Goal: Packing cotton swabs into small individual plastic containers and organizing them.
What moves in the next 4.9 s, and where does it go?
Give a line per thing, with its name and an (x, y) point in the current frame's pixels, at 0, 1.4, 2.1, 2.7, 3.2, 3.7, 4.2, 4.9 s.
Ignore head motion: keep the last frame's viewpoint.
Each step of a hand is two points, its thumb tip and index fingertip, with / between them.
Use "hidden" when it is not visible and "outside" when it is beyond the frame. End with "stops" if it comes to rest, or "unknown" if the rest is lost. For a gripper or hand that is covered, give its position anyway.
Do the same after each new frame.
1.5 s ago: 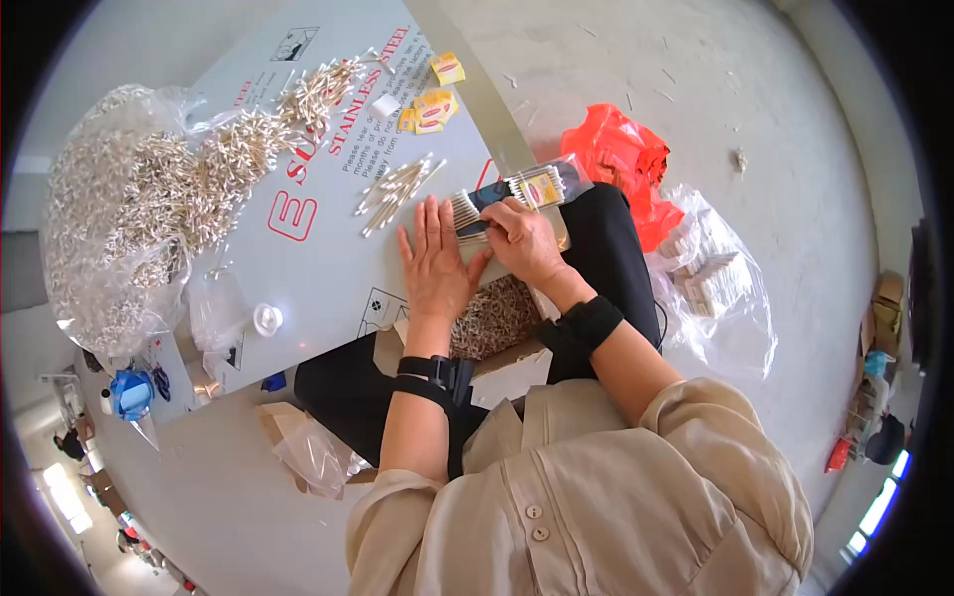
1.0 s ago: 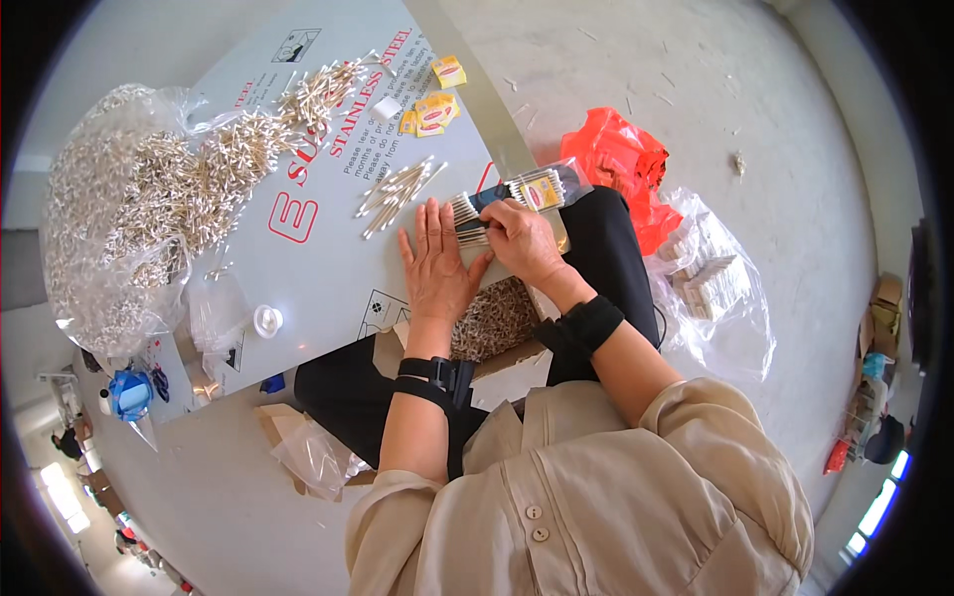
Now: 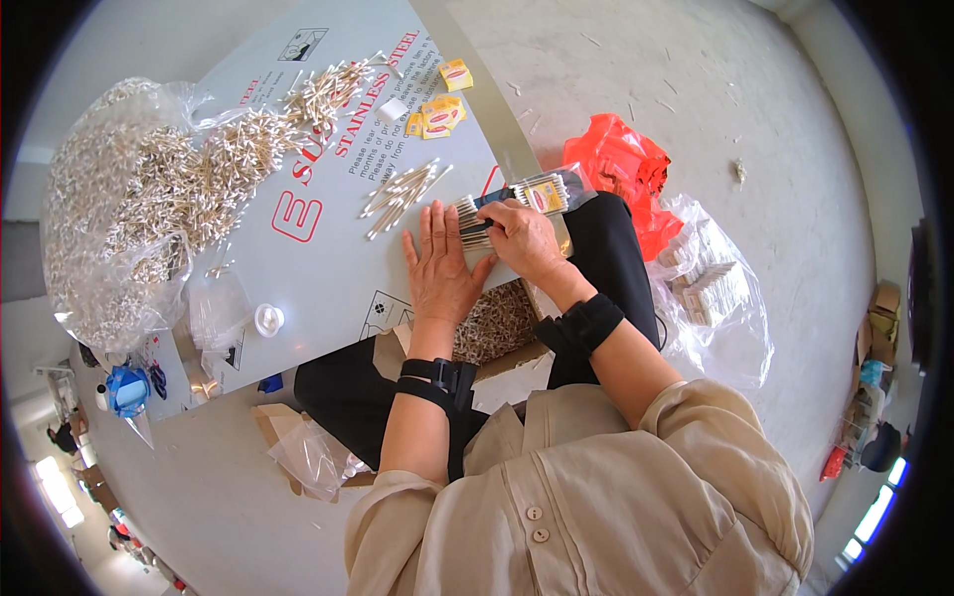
row of wooden cotton swabs: (473, 223) (478, 220) (474, 222) (491, 218) stops
right hand: (496, 227)/(485, 214) (498, 228)/(481, 195) (504, 185)/(488, 171) (518, 231)/(506, 218) (503, 209)/(507, 209) (508, 209)/(507, 211) (509, 191)/(503, 179) (508, 187)/(491, 172)

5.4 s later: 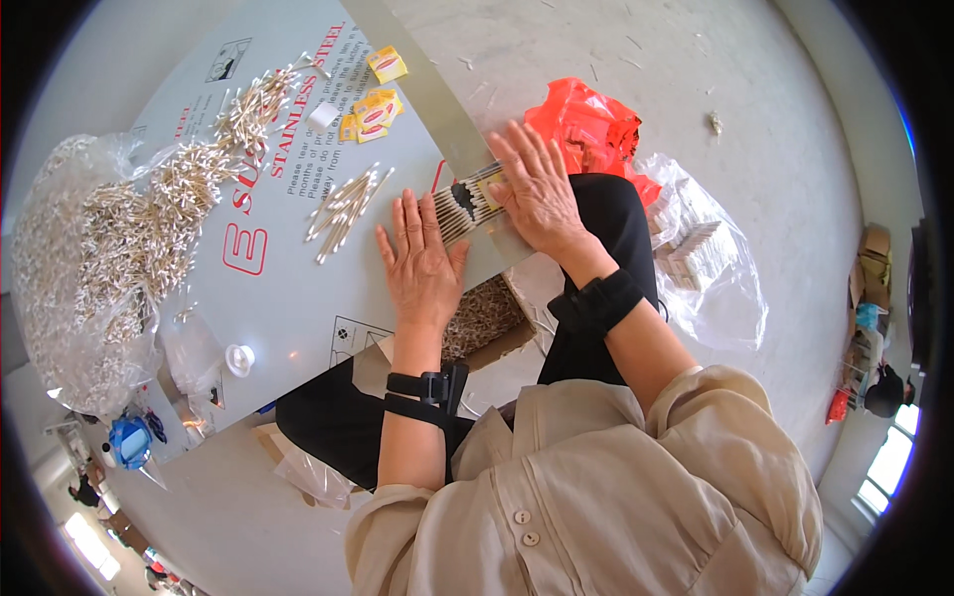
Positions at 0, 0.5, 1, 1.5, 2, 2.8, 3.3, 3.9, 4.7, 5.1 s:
row of wooden cotton swabs: (450, 215) (467, 204) (463, 202) (460, 207) (478, 197) hidden hidden hidden hidden hidden
left hand: (464, 237)/(423, 194) (473, 229)/(445, 182) (465, 213)/(428, 175) (423, 193)/(412, 169) (446, 182)/(433, 156) (346, 239)/(322, 226) (348, 243)/(333, 234) (383, 263)/(363, 240) (360, 253)/(355, 241) (363, 232)/(354, 224)
right hand: (490, 185)/(496, 136) (487, 195)/(486, 152) (489, 190)/(494, 146) (504, 160)/(501, 158) (513, 158)/(494, 167) (454, 196)/(453, 179) (402, 217)/(403, 218) (447, 222)/(438, 206) (406, 206)/(402, 200) (411, 266)/(409, 223)

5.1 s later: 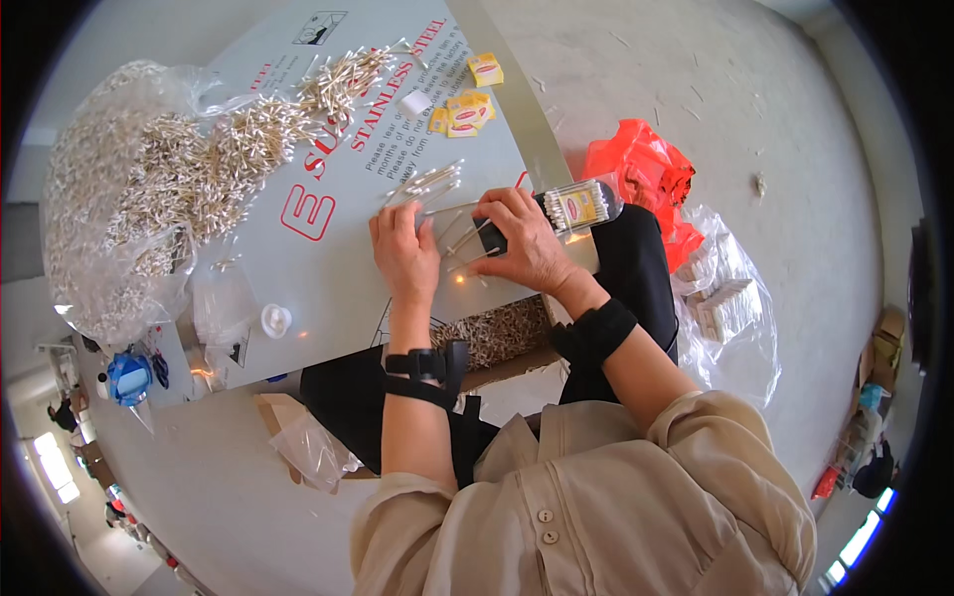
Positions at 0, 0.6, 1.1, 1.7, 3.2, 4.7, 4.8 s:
row of wooden cotton swabs: (458, 234) (464, 243) (463, 244) (460, 248) (461, 249) (480, 245) (484, 242)
left hand: (431, 222)/(425, 212) (445, 232)/(443, 226) (431, 225)/(427, 219) (438, 188)/(433, 189) (433, 210)/(431, 207) (485, 269)/(455, 222) (488, 268)/(454, 222)
right hand: (474, 264)/(481, 222) (486, 261)/(489, 258) (493, 259)/(495, 255) (492, 258)/(494, 253) (488, 258)/(490, 254) (501, 242)/(498, 227) (503, 229)/(500, 210)

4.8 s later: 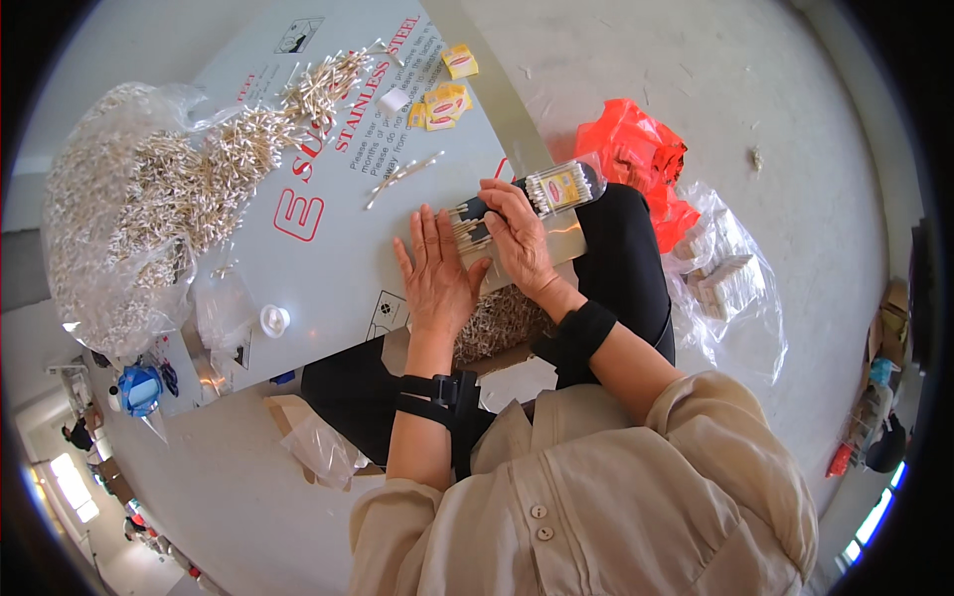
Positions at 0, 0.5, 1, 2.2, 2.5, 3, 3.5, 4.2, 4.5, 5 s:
left hand: (477, 257)/(439, 213) (422, 218)/(407, 194) (464, 241)/(440, 199) (435, 211)/(420, 185) (413, 218)/(403, 189) (496, 258)/(454, 204) unknown
right hand: (487, 217)/(482, 198) (488, 190)/(475, 172) (504, 182)/(487, 164) (493, 190)/(481, 171) (505, 180)/(488, 163) (509, 217)/(507, 212) (507, 230)/(504, 229) (506, 227)/(500, 218) (504, 225)/(496, 213) (499, 222)/(493, 206)

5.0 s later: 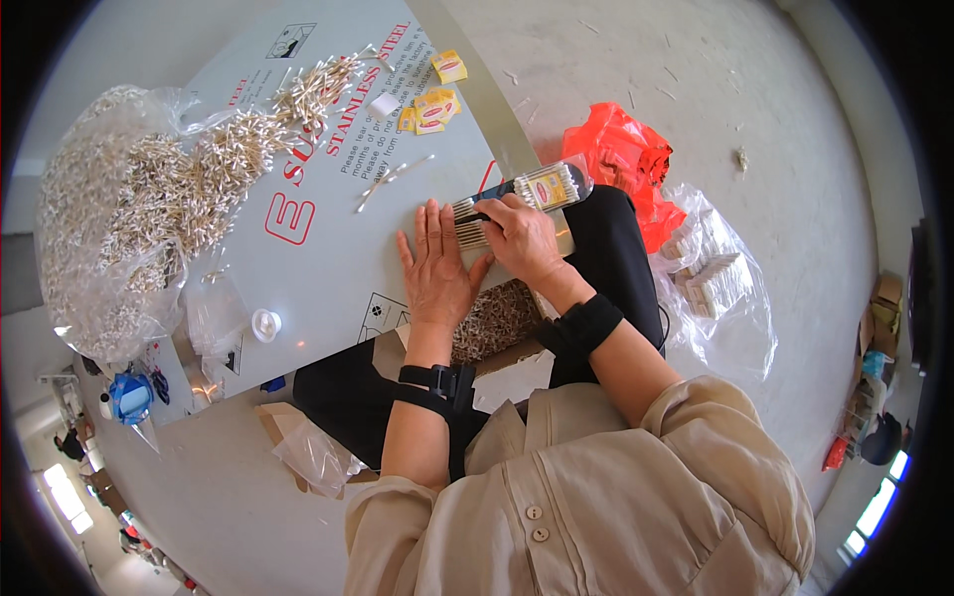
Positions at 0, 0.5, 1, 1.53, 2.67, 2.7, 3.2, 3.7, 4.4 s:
row of wooden cotton swabs: (468, 223) (469, 222) (469, 222) (491, 213) (491, 214) (492, 213) (489, 215) (514, 202) (508, 203)
right hand: (488, 224)/(482, 209) (489, 236)/(478, 201) (490, 230)/(477, 202) (524, 229)/(504, 199) (500, 197)/(503, 196) (500, 197)/(504, 196) (505, 183)/(502, 172) (534, 202)/(528, 163) (569, 154)/(552, 149)

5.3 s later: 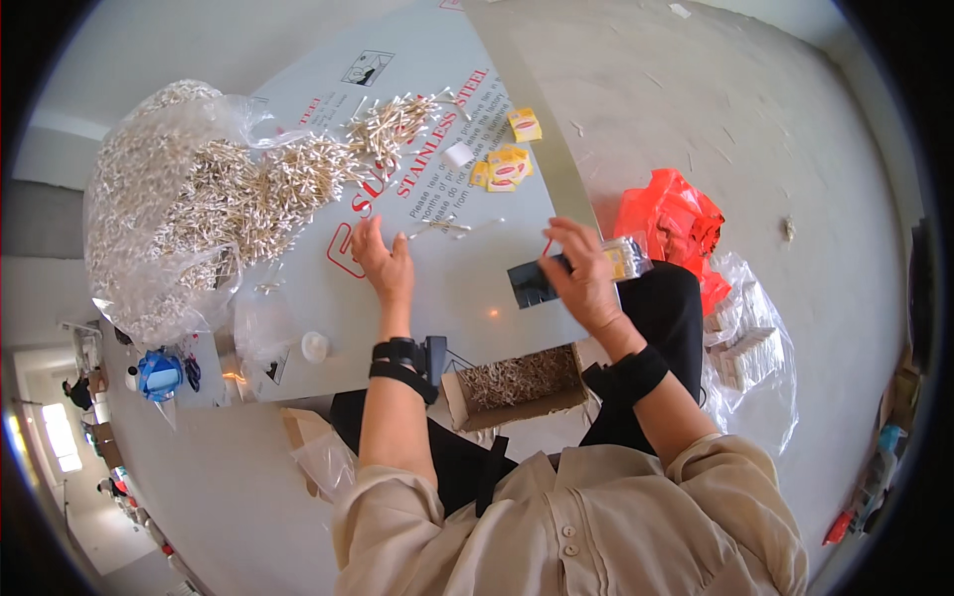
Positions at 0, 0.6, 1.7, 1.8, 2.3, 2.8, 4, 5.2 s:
handful of loose cotton swabs: (391, 128) (398, 121) (378, 211) stops
left hand: (400, 234)/(377, 214) (409, 152)/(389, 111) (353, 240)/(337, 220) (372, 255)/(351, 233) (425, 241)/(415, 218) (437, 270)/(436, 256) (411, 191)/(397, 198) (461, 267)/(459, 250)
right hand: (550, 263)/(553, 233) (495, 283)/(499, 242) (501, 280)/(493, 239) (478, 266)/(473, 218) (498, 304)/(481, 288) (507, 310)/(500, 300) (502, 312)/(500, 289) (505, 302)/(505, 299)

